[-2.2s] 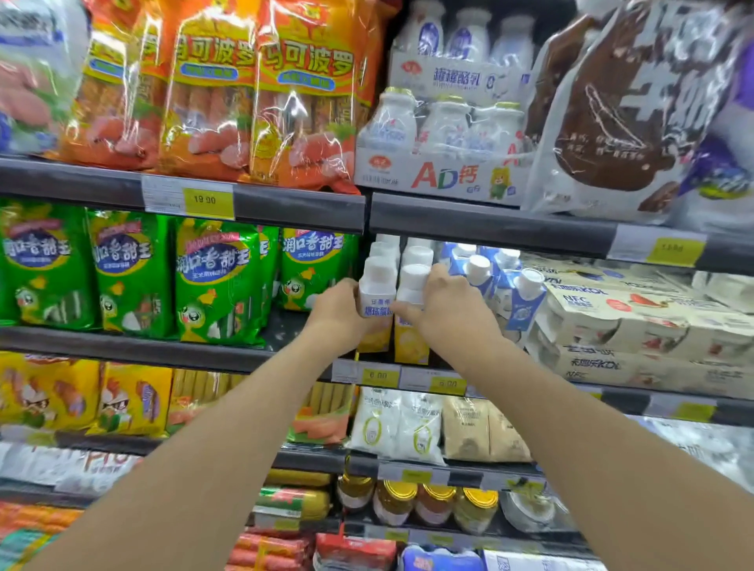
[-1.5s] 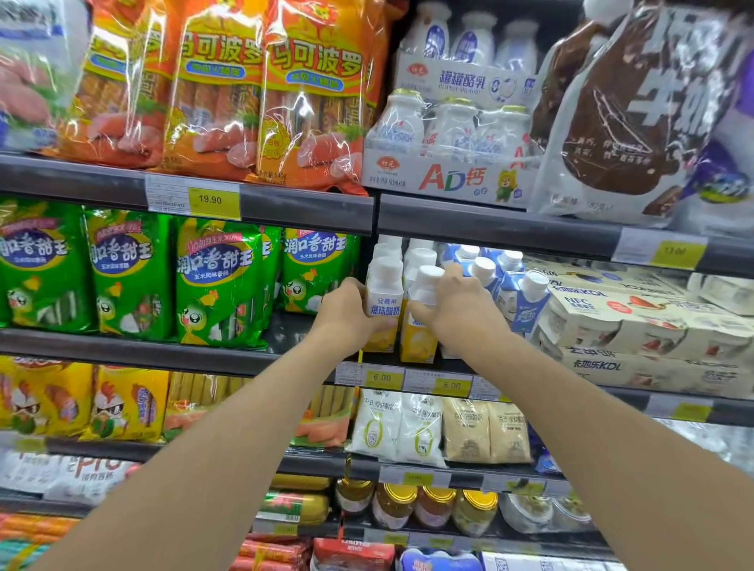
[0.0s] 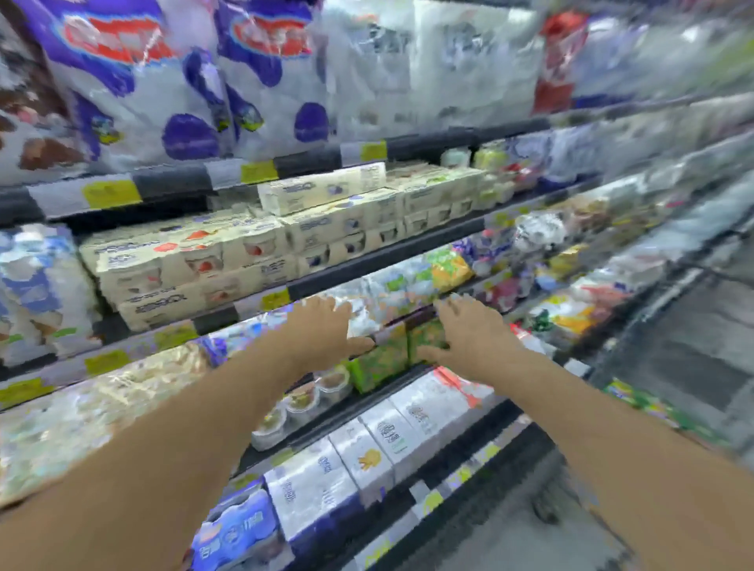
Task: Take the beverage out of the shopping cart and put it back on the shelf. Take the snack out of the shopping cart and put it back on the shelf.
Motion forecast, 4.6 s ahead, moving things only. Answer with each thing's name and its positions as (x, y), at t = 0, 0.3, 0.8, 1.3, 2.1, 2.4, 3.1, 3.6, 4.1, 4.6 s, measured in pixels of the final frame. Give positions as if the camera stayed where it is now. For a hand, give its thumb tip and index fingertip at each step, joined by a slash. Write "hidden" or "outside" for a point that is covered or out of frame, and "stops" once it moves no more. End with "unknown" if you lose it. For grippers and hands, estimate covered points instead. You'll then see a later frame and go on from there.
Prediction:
green corn sausage snack pack: hidden hidden (629, 405) (629, 405) (629, 405) (624, 402) (645, 415) (642, 419) (644, 415) (692, 354)
green corn sausage snack pack: hidden hidden (664, 423) (664, 423) (664, 423) (662, 422) (679, 439) (681, 444) (685, 437) outside
left hand: (369, 342)/(344, 308) (511, 336)/(484, 302) (676, 324)/(659, 300) (738, 357)/(718, 338) (640, 410)/(627, 398) (635, 410)/(625, 398) (654, 422)/(627, 405) (649, 425)/(636, 420) (658, 417)/(644, 415) (706, 357)/(696, 352)
right hand: (416, 347)/(438, 300) (574, 355)/(598, 316) (713, 341)/(751, 323) outside (675, 422)/(680, 429) (667, 418)/(673, 435) (680, 434)/(691, 450) (677, 437)/(699, 458) (674, 429)/(691, 444) (752, 353)/outside

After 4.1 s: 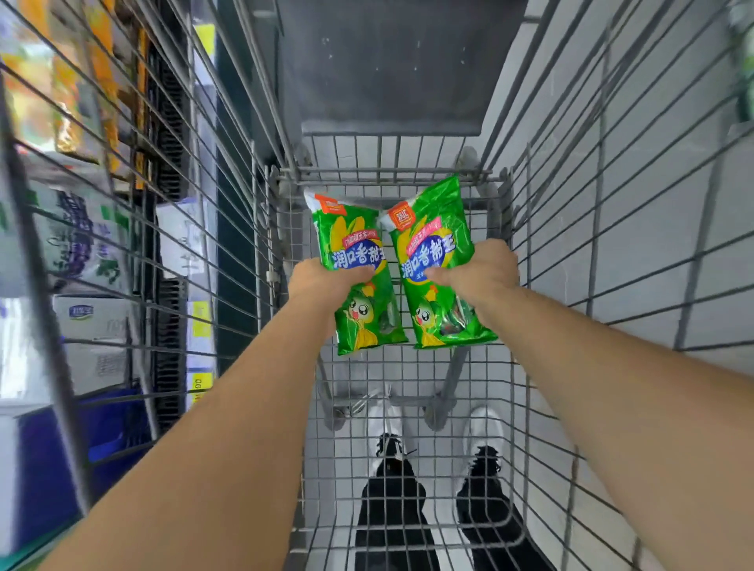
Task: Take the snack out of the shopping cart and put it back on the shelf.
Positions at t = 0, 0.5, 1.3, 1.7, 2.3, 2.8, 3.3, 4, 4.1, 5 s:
green corn sausage snack pack: (437, 266) outside hidden hidden hidden hidden hidden hidden hidden hidden
left hand: (380, 272)/(357, 271) (481, 304)/(381, 250) unknown

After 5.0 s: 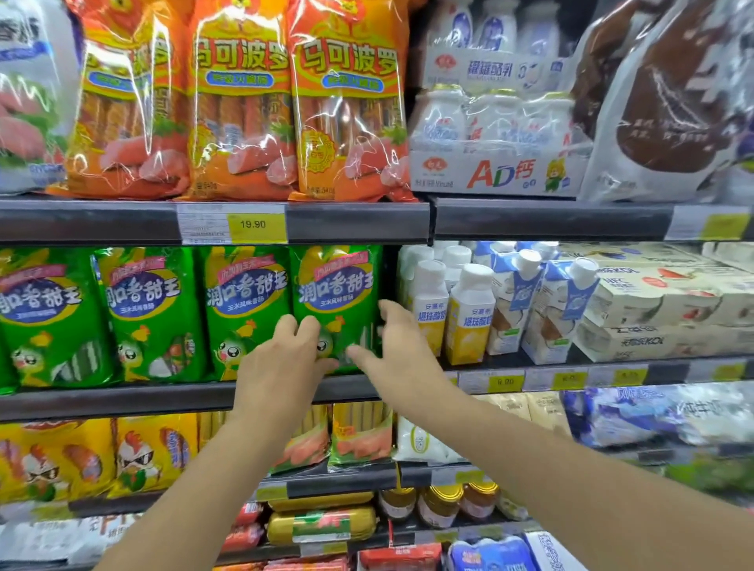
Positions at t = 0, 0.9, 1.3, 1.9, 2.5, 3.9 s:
left hand: (338, 357)/(308, 344) (440, 347)/(416, 323) (434, 350)/(416, 324) (444, 348)/(426, 324) (535, 298)/(506, 253) (521, 289)/(496, 262)
right hand: (347, 347)/(372, 302) (457, 352)/(483, 368) (458, 347)/(484, 362) (543, 367)/(559, 369) (547, 348)/(568, 360) (544, 344)/(555, 350)

